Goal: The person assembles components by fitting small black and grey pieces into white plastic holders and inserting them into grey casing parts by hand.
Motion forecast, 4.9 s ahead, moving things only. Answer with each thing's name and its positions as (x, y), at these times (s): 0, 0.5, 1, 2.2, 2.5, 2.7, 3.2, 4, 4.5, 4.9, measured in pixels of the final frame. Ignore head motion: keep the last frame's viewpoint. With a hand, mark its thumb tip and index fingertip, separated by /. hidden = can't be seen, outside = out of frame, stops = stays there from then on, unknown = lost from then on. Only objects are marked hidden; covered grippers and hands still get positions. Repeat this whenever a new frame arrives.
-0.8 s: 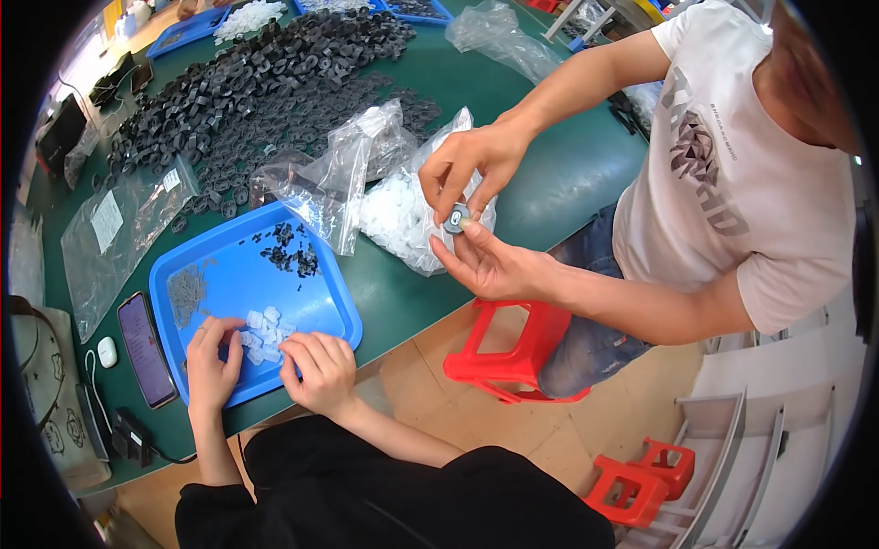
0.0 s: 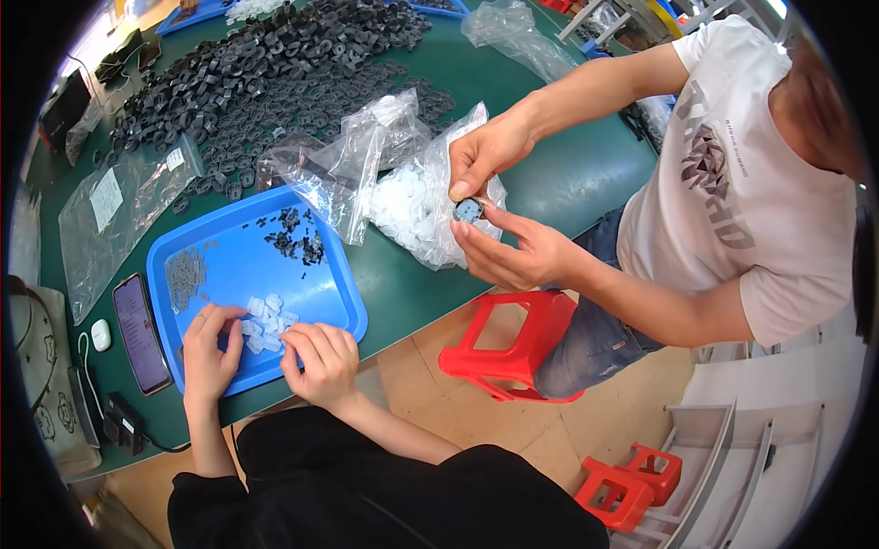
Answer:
round grey plastic casing: (467, 210) (446, 232) (340, 283) (294, 292) (273, 305) (273, 304) (269, 311) (241, 310) (244, 312) (251, 301)
left hand: (234, 325)/(238, 317) (234, 322)/(235, 314) (272, 299)/(269, 289) (289, 314)/(280, 280) (275, 326)/(263, 287) (276, 326)/(262, 283) (281, 335)/(255, 293) (273, 325)/(222, 298) (275, 332)/(224, 301) (275, 320)/(234, 289)

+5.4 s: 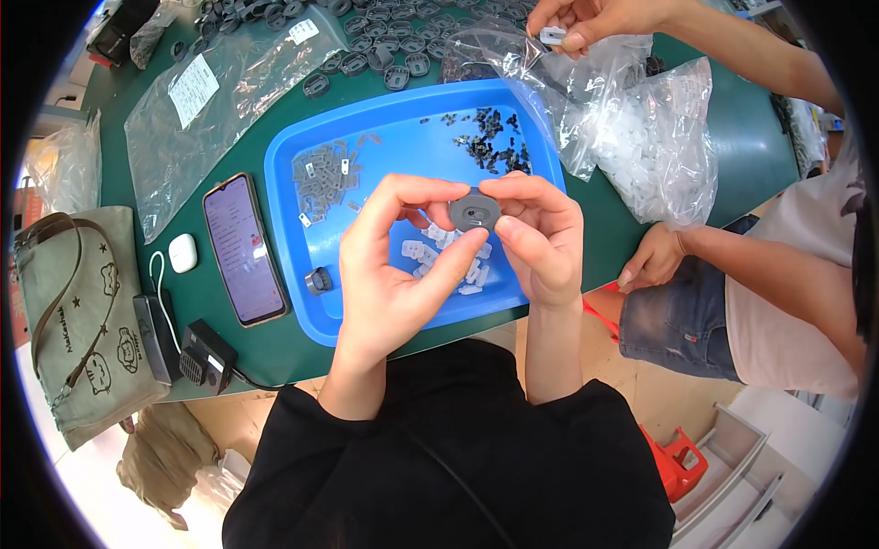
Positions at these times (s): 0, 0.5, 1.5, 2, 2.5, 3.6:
round grey plastic casing: (475, 213) (476, 216) (473, 213) (466, 214) (469, 205) (475, 195)
left hand: (476, 236)/(458, 194) (450, 228)/(459, 197) (456, 217)/(451, 197) (444, 218)/(448, 200) (448, 220)/(455, 190) (460, 224)/(459, 183)
right hand: (501, 228)/(486, 182) (500, 228)/(485, 186) (497, 222)/(478, 179) (491, 224)/(471, 187) (492, 213)/(479, 180) (497, 204)/(493, 176)

